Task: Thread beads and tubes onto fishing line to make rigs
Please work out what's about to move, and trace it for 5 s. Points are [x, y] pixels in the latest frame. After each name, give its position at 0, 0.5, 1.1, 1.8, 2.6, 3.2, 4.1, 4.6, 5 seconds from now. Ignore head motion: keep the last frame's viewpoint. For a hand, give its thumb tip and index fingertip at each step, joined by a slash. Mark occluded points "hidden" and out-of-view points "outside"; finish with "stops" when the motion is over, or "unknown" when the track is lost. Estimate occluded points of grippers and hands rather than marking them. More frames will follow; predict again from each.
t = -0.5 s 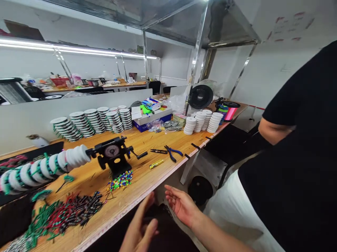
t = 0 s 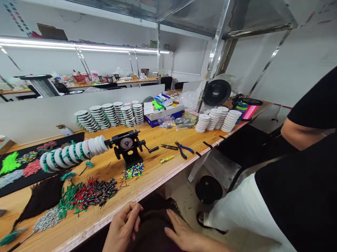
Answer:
bunch of green stopper beads: [9, 238] [9, 238] [9, 238] [9, 238] [9, 238] outside [107, 233] [113, 228] [114, 232]
left hand: [140, 204]/[140, 213] [137, 209]/[138, 221] [113, 233]/[115, 243] outside [153, 248]/[159, 250] outside [117, 230]/[122, 230] [122, 225]/[128, 222] [122, 227]/[126, 236]
right hand: [163, 222]/[167, 207] [153, 201]/[155, 200] [152, 211]/[150, 220] [141, 214]/[144, 218] [137, 222]/[143, 227] [138, 225]/[143, 231] [124, 222]/[121, 231] [130, 218]/[129, 227] [130, 220]/[130, 231]

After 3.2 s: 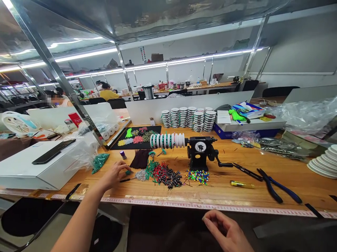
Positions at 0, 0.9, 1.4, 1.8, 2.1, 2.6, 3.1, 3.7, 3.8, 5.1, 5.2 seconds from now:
bunch of green stopper beads: [128, 172] [183, 203] [186, 203] [187, 206] [184, 209] [185, 214] [186, 217] [185, 213] [185, 212] [192, 219] [193, 218]
left hand: [130, 173]/[131, 172] [193, 207]/[193, 211] [197, 207]/[196, 208] [197, 209]/[194, 217] [198, 212]/[191, 220] [197, 216]/[192, 226] [197, 221]/[192, 228] [194, 212]/[193, 228] [195, 211]/[193, 227] [203, 221]/[202, 229] [203, 220]/[201, 226]
right hand: [204, 219]/[204, 227] [197, 205]/[195, 211] [201, 206]/[200, 214] [201, 209]/[200, 218] [199, 216]/[198, 224] [202, 213]/[198, 218] [204, 216]/[199, 219] [204, 215]/[201, 217] [203, 214]/[200, 216] [202, 217]/[200, 221] [202, 217]/[201, 221]

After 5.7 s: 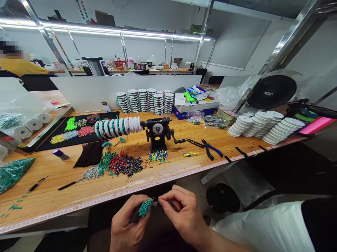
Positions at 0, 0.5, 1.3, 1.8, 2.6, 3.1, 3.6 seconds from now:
bunch of green stopper beads: [145, 208] [148, 212] [152, 213] [151, 203] [146, 201] [148, 203] [151, 204]
left hand: [150, 206]/[151, 207] [150, 210]/[155, 208] [150, 213]/[159, 209] [159, 204]/[159, 206] [155, 203]/[154, 204] [157, 206]/[157, 209] [161, 201]/[158, 213]
right hand: [162, 201]/[159, 206] [158, 200]/[156, 205] [155, 202]/[154, 206] [163, 188]/[167, 196] [155, 201]/[155, 202] [155, 205]/[154, 205] [156, 200]/[157, 205]

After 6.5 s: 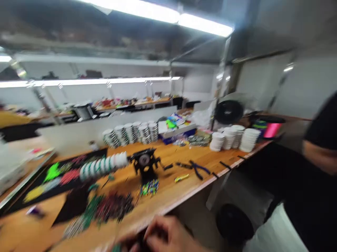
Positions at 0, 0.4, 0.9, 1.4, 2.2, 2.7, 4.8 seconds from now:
bunch of green stopper beads: hidden [130, 250] outside [123, 250] outside outside outside
left hand: [139, 211]/[135, 201] [137, 248]/outside [136, 250]/outside [134, 243]/[134, 250] outside outside [123, 249]/outside
right hand: [143, 243]/[144, 247] [162, 210]/[159, 212] [141, 240]/[141, 248] [137, 230]/[137, 236] outside [147, 245]/[145, 248] [167, 221]/[161, 218]

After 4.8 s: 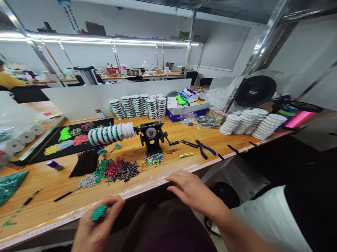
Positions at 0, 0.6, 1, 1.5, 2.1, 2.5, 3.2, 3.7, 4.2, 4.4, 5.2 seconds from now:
bunch of green stopper beads: [99, 213] [72, 196] [97, 187] [113, 206] [134, 215] [128, 216] [131, 217] [127, 214] [120, 217] [124, 211] [137, 204]
small green tube: hidden hidden hidden hidden [147, 200] [146, 198] [151, 201] [150, 206] hidden hidden hidden
left hand: [127, 203]/[124, 206] [93, 187]/[93, 190] [106, 185]/[106, 187] [127, 197]/[127, 204] [146, 206]/[147, 206] [147, 205]/[148, 209] [151, 206]/[154, 207] [148, 207]/[148, 200] [140, 204]/[142, 206] [143, 203]/[144, 201] [145, 204]/[147, 205]
right hand: [168, 187]/[162, 184] [156, 183]/[158, 189] [147, 199]/[154, 205] [143, 195]/[144, 201] [149, 193]/[149, 199] [154, 200]/[159, 206] [155, 199]/[158, 206] [147, 200]/[151, 206] [149, 210]/[147, 207] [144, 206]/[149, 210] [149, 197]/[147, 204]

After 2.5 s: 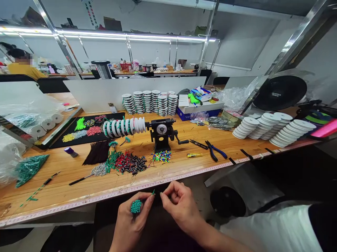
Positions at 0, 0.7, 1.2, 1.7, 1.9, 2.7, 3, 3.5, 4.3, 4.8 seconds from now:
bunch of green stopper beads: [136, 206] [139, 208] [135, 205] [129, 206] [133, 202] [145, 197] [143, 194] [143, 196] [138, 205] [144, 205]
small green tube: [154, 192] [158, 195] [157, 200] hidden hidden hidden hidden hidden hidden hidden
left hand: [155, 198]/[155, 203] [158, 200]/[161, 202] [155, 201]/[156, 194] [149, 196]/[150, 199] [152, 196]/[152, 194] [153, 198]/[154, 199] [151, 195]/[150, 203] [150, 196]/[150, 201] [152, 204]/[148, 212] [157, 206]/[155, 205]
right hand: [162, 194]/[166, 201] [162, 194]/[165, 201] [156, 194]/[159, 200] [157, 204]/[155, 201] [152, 199]/[156, 203] [157, 192]/[155, 198] [157, 194]/[157, 200] [155, 200]/[154, 204] [152, 200]/[150, 204] [157, 192]/[158, 200]

